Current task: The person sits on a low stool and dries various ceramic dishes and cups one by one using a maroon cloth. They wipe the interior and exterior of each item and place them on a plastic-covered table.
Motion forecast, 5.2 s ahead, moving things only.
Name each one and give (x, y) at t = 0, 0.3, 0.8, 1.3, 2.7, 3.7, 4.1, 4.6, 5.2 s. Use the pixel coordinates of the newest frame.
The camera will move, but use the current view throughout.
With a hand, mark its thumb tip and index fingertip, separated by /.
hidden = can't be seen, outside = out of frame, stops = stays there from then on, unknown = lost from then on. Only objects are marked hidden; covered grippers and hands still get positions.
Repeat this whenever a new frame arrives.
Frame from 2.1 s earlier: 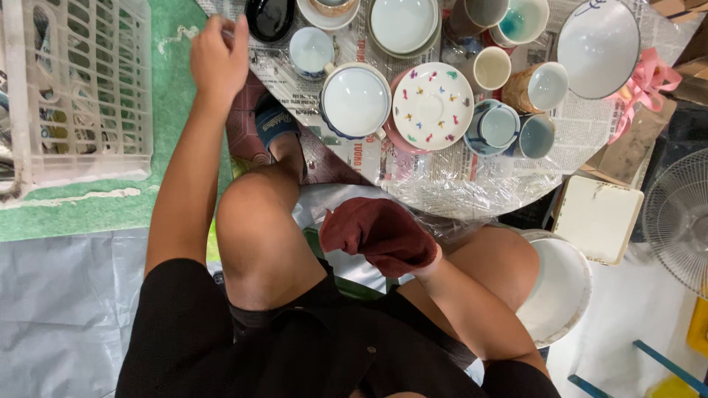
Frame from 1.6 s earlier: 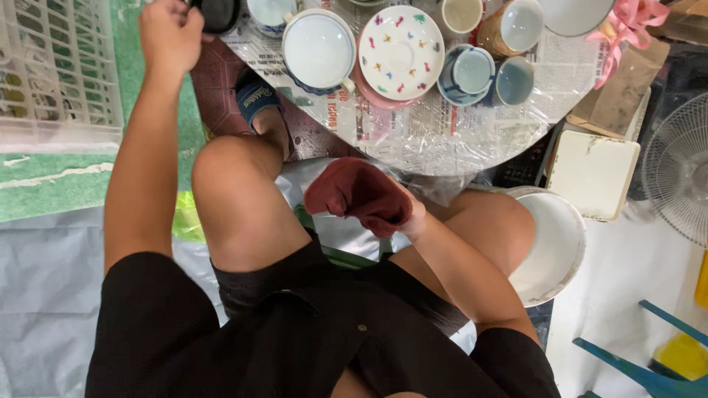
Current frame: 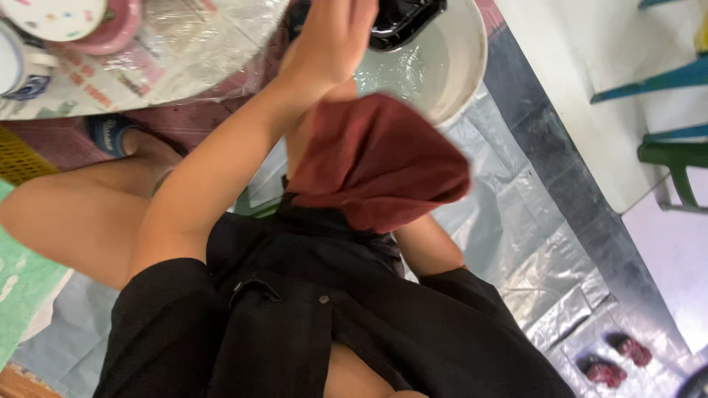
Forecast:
maroon cloth: (378, 160) (267, 26) (91, 93) (182, 95) (225, 94) (231, 73) (208, 75) (180, 83) (174, 58)
glossy black ceramic dish: (400, 20) (242, 38) (207, 47) (172, 56) (185, 33) (199, 17) (160, 38) (129, 81) (148, 81)
left hand: outside (205, 22)/(231, 8) (156, 101)/(133, 59) (116, 87)/(125, 79) (99, 82)/(126, 60) (90, 74)/(82, 38) (126, 75)/(113, 28) (123, 87)/(108, 45) (84, 74)/(145, 23)
right hand: (320, 151)/(330, 103) (244, 94)/(234, 0) (146, 106)/(129, 101) (179, 86)/(169, 10) (223, 19)/(194, 43) outside (207, 23)/(191, 10) (198, 119)/(175, 110) (201, 140)/(158, 84)

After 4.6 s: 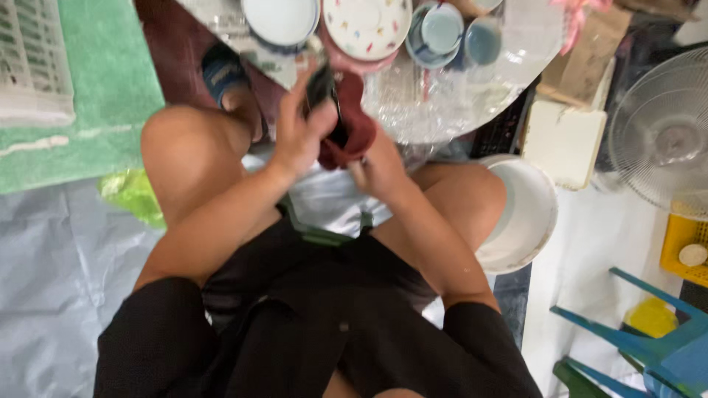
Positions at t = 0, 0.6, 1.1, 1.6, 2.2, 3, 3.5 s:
maroon cloth: (352, 124) (359, 105) (348, 121) (365, 101) (356, 141) (371, 111) (369, 131)
glossy black ceramic dish: (324, 99) (335, 108) (311, 92) (322, 106) (334, 94) (338, 109) (341, 120)
left hand: (334, 108)/(330, 69) (317, 82)/(366, 76) (265, 85)/(331, 54) (282, 71)/(344, 72) (285, 77)/(350, 73) (319, 78)/(331, 72) (323, 99)/(337, 94)
right hand: (338, 151)/(335, 137) (321, 163)/(333, 111) (329, 148)/(337, 127) (326, 155)/(346, 98) (333, 153)/(347, 144) (362, 156)/(343, 145) (396, 133)/(378, 99)

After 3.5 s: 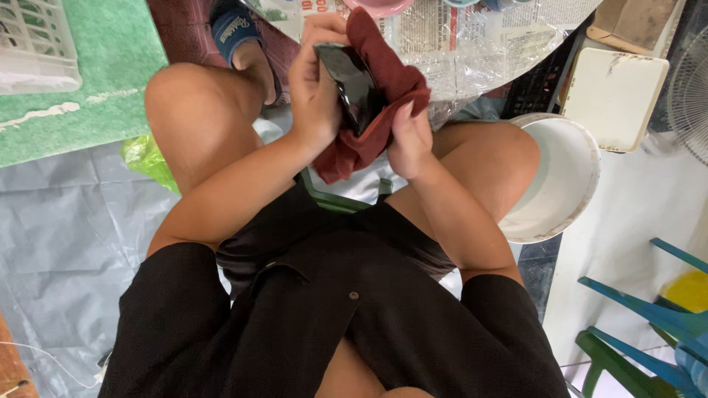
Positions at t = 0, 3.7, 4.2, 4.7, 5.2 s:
maroon cloth: (382, 99) hidden hidden hidden (347, 35)
glossy black ceramic dish: (350, 86) (358, 88) (362, 84) (354, 71) (389, 36)
right hand: (411, 102)/(393, 63) (370, 65)/(336, 72) (372, 65)/(340, 71) (404, 57)/(338, 50) (409, 62)/(361, 45)

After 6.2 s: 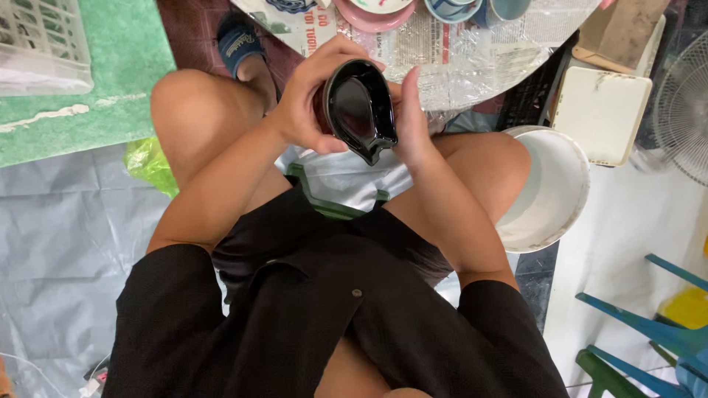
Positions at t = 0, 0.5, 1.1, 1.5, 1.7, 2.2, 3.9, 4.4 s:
maroon cloth: (321, 111) (329, 108) (333, 136) (322, 112) (312, 116) (307, 117) (498, 281) (573, 274)
glossy black ceramic dish: (360, 108) (350, 73) outside outside outside outside hidden hidden
left hand: (345, 150)/(371, 75) (350, 116)/(333, 33) (183, 6)/outside outside outside outside (516, 188)/(533, 169) (547, 202)/(554, 174)
right hand: (416, 70)/(353, 87) (346, 116)/(362, 78) (374, 125)/(357, 102) (358, 107)/(344, 91) (351, 104)/(336, 95) (345, 108)/(327, 102) (539, 312)/(522, 278) (589, 302)/(591, 270)

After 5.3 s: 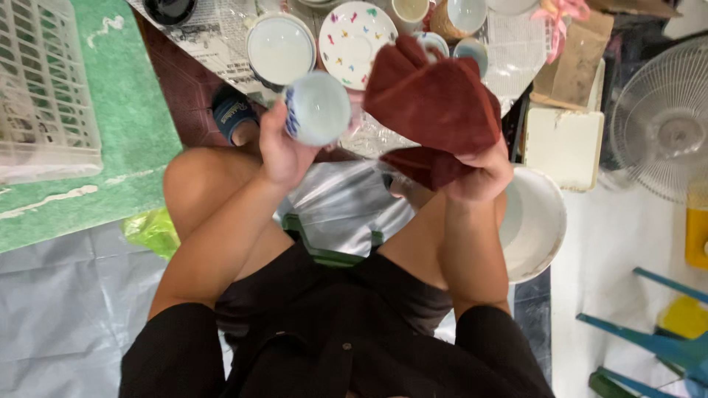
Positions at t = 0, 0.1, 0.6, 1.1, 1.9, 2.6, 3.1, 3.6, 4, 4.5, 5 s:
maroon cloth: (434, 108) (440, 108) (446, 121) (387, 131) (345, 239) (364, 193) (363, 207) (439, 180) (474, 180) (341, 158) (392, 193)
white cup with blue floral pattern: (316, 108) (322, 118) (328, 118) (333, 141) (330, 181) (344, 156) (343, 162) (344, 147) (342, 145) (328, 125) (350, 177)
left hand: (275, 103)/(323, 87) (281, 108)/(323, 92) (299, 115)/(334, 105) (316, 125)/(350, 121) (323, 205)/(342, 144) (348, 171)/(347, 132) (336, 186)/(355, 130) (313, 137)/(357, 124) (313, 134)/(352, 126) (306, 122)/(356, 116) (355, 212)/(355, 139)
right hand: (474, 148)/(465, 72) (472, 146)/(470, 70) (503, 169)/(475, 92) (376, 183)/(381, 150) (371, 201)/(347, 178) (362, 163)/(347, 156) (359, 184)/(362, 174) (404, 160)/(401, 152) (420, 159)/(418, 150) (357, 188)/(354, 144) (375, 196)/(359, 184)

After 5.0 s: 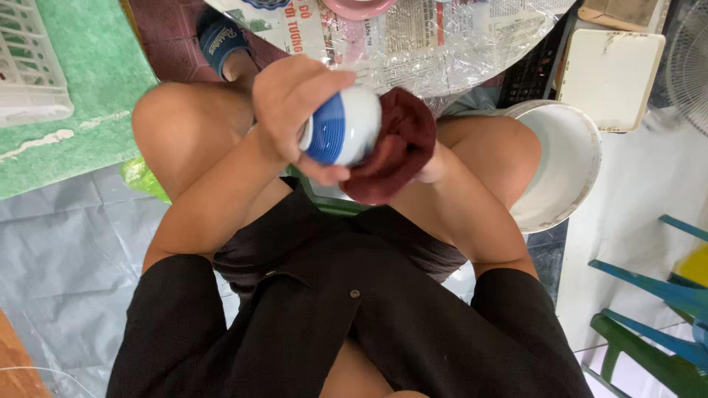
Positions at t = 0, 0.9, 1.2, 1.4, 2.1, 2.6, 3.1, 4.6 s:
maroon cloth: (395, 146) (407, 107) (412, 87) (475, 67) (385, 76) (369, 108) (346, 91) (346, 102)
white cup with blue floral pattern: (342, 126) (342, 88) (281, 54) (285, 45) (342, 88) (347, 131) hidden hidden
left hand: (348, 170)/(347, 77) (357, 128)/(336, 43) (209, 54)/(287, 18) (233, 65)/(300, 8) (330, 104)/(355, 40) (348, 104)/(368, 96) (358, 118)/(373, 82) (357, 116)/(352, 58)
right hand: (374, 149)/(356, 135) (424, 80)/(378, 79) (418, 120)/(396, 91) (413, 134)/(396, 95) (350, 157)/(396, 50) (371, 146)/(363, 69) (330, 148)/(365, 116) (366, 106)/(358, 66)

